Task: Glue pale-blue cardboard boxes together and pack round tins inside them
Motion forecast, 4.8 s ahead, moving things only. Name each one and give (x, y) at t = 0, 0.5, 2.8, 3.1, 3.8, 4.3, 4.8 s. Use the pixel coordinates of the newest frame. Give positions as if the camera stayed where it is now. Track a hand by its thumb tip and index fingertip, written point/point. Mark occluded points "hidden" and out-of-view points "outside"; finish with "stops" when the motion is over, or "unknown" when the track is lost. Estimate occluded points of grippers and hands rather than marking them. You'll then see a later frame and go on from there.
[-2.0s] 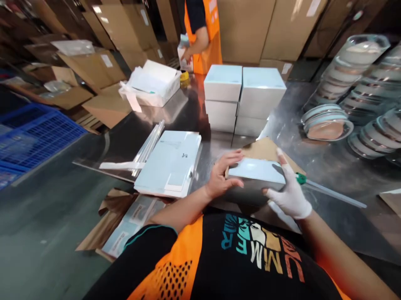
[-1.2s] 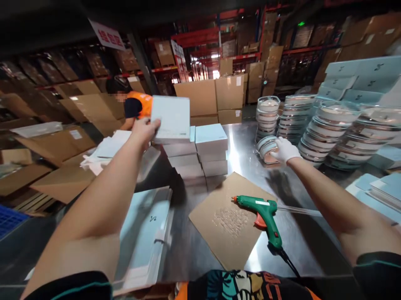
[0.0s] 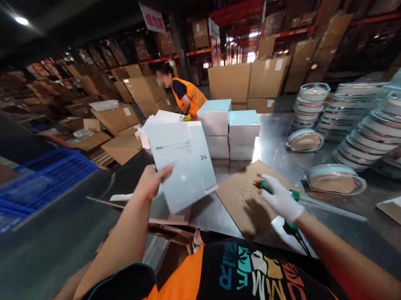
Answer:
pale-blue cardboard box: (183, 165) (235, 188) (237, 196) (240, 199) (249, 197) (227, 178) (250, 178)
green hot glue gun: (289, 198) (289, 198) (290, 184) (283, 205) (291, 200) stops
round tin with clear lid: (335, 180) (335, 180) (335, 180) (335, 180) (335, 180) (325, 187) hidden
left hand: (177, 167)/(173, 171) (228, 190)/(219, 168) (226, 182)/(223, 174) (224, 179)/(223, 173) (235, 193)/(233, 187) (227, 186)/(225, 152) (233, 198)/(225, 180)

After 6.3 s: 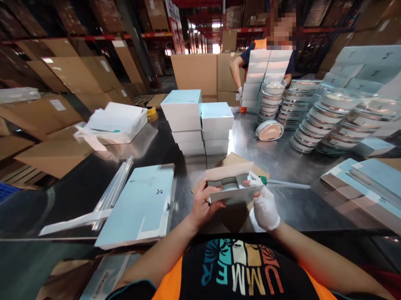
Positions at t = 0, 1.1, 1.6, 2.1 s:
pale-blue cardboard box: (233, 196) (225, 185) (225, 184) (224, 189)
green hot glue gun: (264, 180) hidden (253, 182) (256, 183)
left hand: (222, 204)/(221, 190) (208, 182)/(204, 173) (222, 190)/(215, 177) (207, 183)/(205, 173)

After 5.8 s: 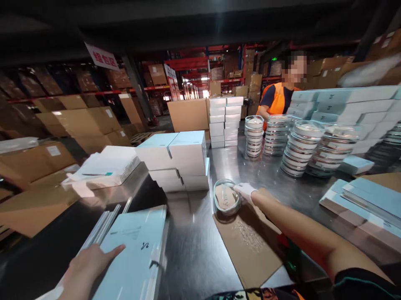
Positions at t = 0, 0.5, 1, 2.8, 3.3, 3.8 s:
pale-blue cardboard box: hidden (181, 246) (209, 231) (213, 229) (219, 244) (233, 249)
green hot glue gun: (289, 250) (289, 250) (289, 250) hidden (277, 203) (276, 226)
round tin with clear lid: (226, 198) (241, 212) stops
right hand: (231, 184)/(233, 185) (217, 227)/(205, 198) (236, 251)/(215, 207) unknown

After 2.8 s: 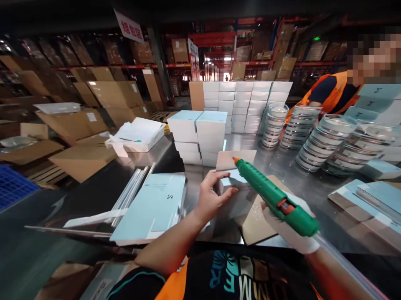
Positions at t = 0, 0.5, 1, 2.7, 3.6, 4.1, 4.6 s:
pale-blue cardboard box: (233, 187) (236, 199) (246, 205) (225, 174) (236, 191) (239, 193) (247, 210)
green hot glue gun: hidden (288, 185) (281, 206) stops
round tin with clear lid: (375, 133) (375, 133) (375, 133) (370, 134) (287, 175) (291, 166) (266, 194)
left hand: (237, 187)/(229, 176) (231, 184)/(224, 176) (234, 185)/(230, 178) (215, 186)/(202, 170) (226, 211)/(215, 193) (223, 215)/(213, 196) (229, 224)/(221, 201)

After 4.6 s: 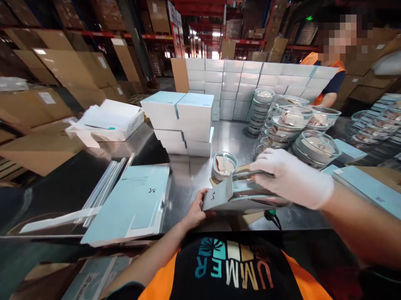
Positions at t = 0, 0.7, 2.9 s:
pale-blue cardboard box: (235, 198) (224, 203) (225, 197)
green hot glue gun: (271, 216) (271, 216) (266, 192)
round tin with clear lid: (254, 185) (220, 190) hidden
left hand: (216, 214)/(209, 191) (218, 203)/(215, 198) (214, 189)/(210, 179)

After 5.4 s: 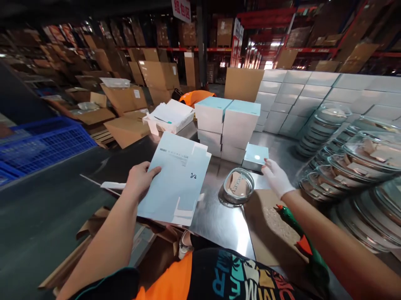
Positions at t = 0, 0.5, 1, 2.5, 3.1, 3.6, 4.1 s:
pale-blue cardboard box: (174, 178) (216, 193) (261, 214) (267, 225) (263, 224) (274, 228) (263, 217)
green hot glue gun: (303, 235) (303, 235) (303, 235) (332, 259) (329, 228) (327, 234) (327, 234)
left hand: (161, 166)/(156, 171) (194, 190)/(196, 178) (250, 212)/(218, 171) (269, 220)/(255, 196) (257, 207)/(245, 187) (265, 219)/(255, 197) (251, 215)/(250, 206)
right hand: (260, 164)/(261, 159) (249, 189)/(239, 168) (316, 223)/(271, 182) (307, 251)/(310, 251) (329, 224)/(312, 228) (298, 205)/(286, 187) (286, 227)/(282, 216)

